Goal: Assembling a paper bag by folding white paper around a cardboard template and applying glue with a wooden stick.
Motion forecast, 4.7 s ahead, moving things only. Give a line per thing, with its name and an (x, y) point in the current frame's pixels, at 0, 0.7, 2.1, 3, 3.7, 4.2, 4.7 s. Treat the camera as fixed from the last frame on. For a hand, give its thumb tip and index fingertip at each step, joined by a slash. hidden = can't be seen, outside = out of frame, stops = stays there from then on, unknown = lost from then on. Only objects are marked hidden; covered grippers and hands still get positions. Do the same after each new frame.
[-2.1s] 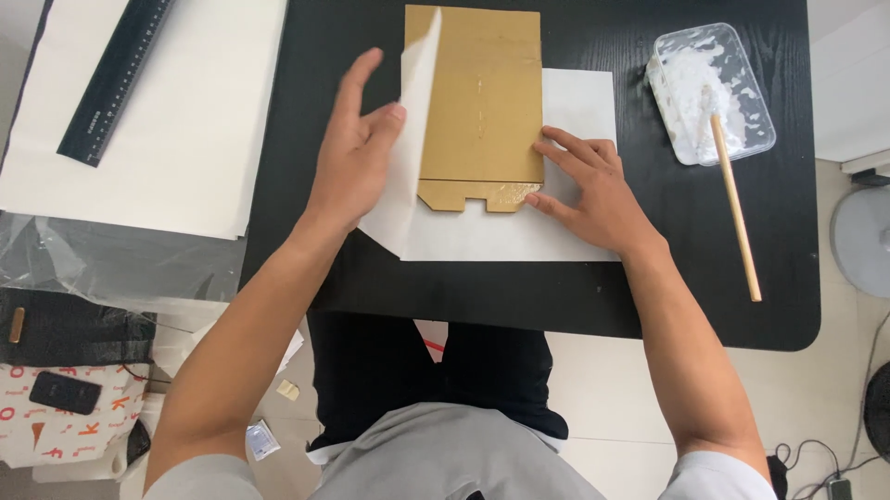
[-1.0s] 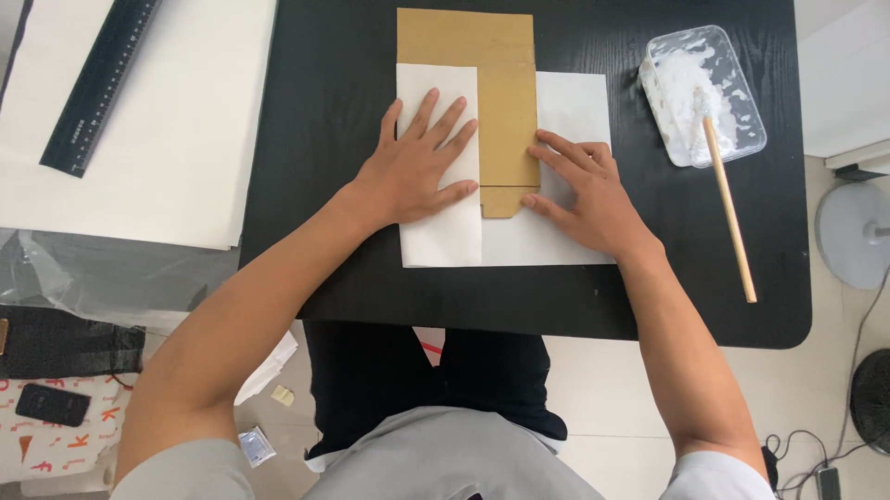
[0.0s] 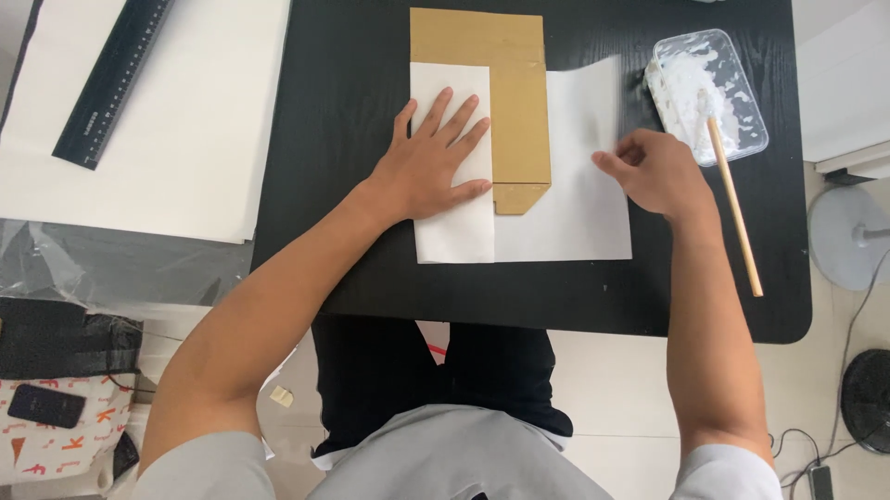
white paper sheet: (501, 165) (482, 162) (485, 163) (504, 167) (497, 166) (480, 164) (477, 160)
left hand: (488, 182)/(486, 120) (491, 181)/(474, 103) (489, 181)/(485, 112) (552, 298)/(569, 282) (456, 237)/(493, 203) (353, 226)/(367, 221) (441, 207)/(406, 137)
right hand: (600, 154)/(617, 170) (489, 145)/(499, 159) (498, 146)/(508, 157) (484, 266)/(471, 235) (550, 191)/(548, 160) (547, 169)/(554, 143) (545, 166)/(552, 136)

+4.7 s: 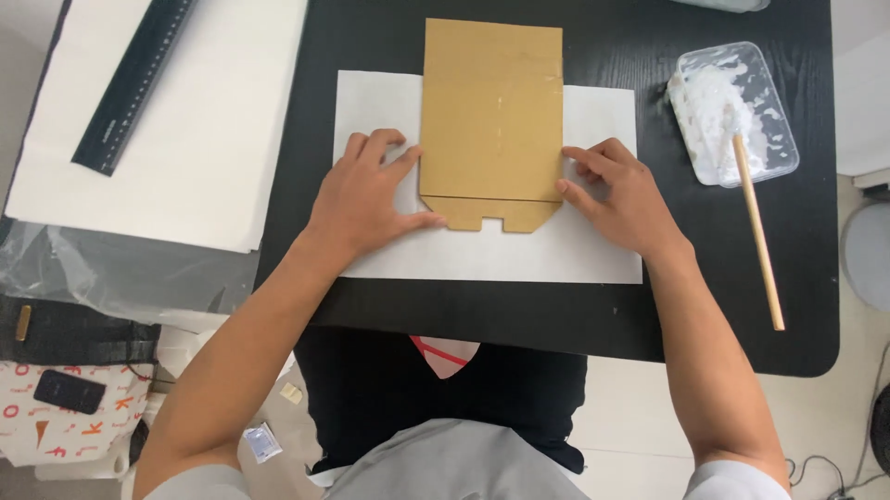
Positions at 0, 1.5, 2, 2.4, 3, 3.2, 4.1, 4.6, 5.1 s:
left hand: (446, 226)/(414, 153) (414, 175)/(376, 126) (403, 158)/(388, 110) (487, 138)/(483, 148) (481, 169)/(498, 139) (486, 169)/(501, 135) (538, 334)/(540, 287) (500, 265)/(437, 228) (431, 222)/(415, 141)
right hand: (556, 186)/(564, 155) (547, 227)/(562, 155) (545, 221)/(564, 153) (552, 201)/(563, 150) (560, 196)/(558, 154) (559, 197)/(555, 159) (538, 219)/(545, 172) (544, 206)/(547, 167) (539, 233)/(552, 152)

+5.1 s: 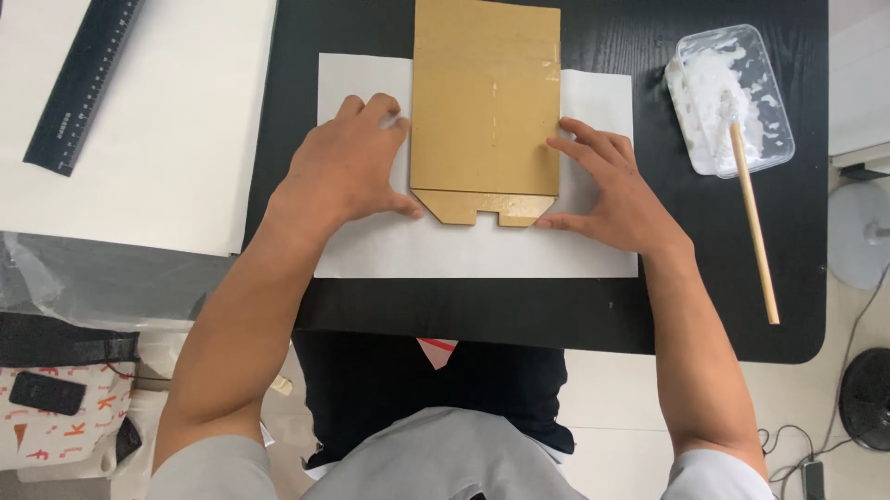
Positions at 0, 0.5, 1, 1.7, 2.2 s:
left hand: (422, 219)/(402, 132) (423, 208)/(404, 132) (428, 191)/(409, 164) (430, 198)/(422, 131) (425, 215)/(425, 135)
right hand: (534, 228)/(547, 142) (541, 222)/(546, 144) (557, 204)/(563, 140) (559, 201)/(564, 146) (544, 218)/(554, 140)

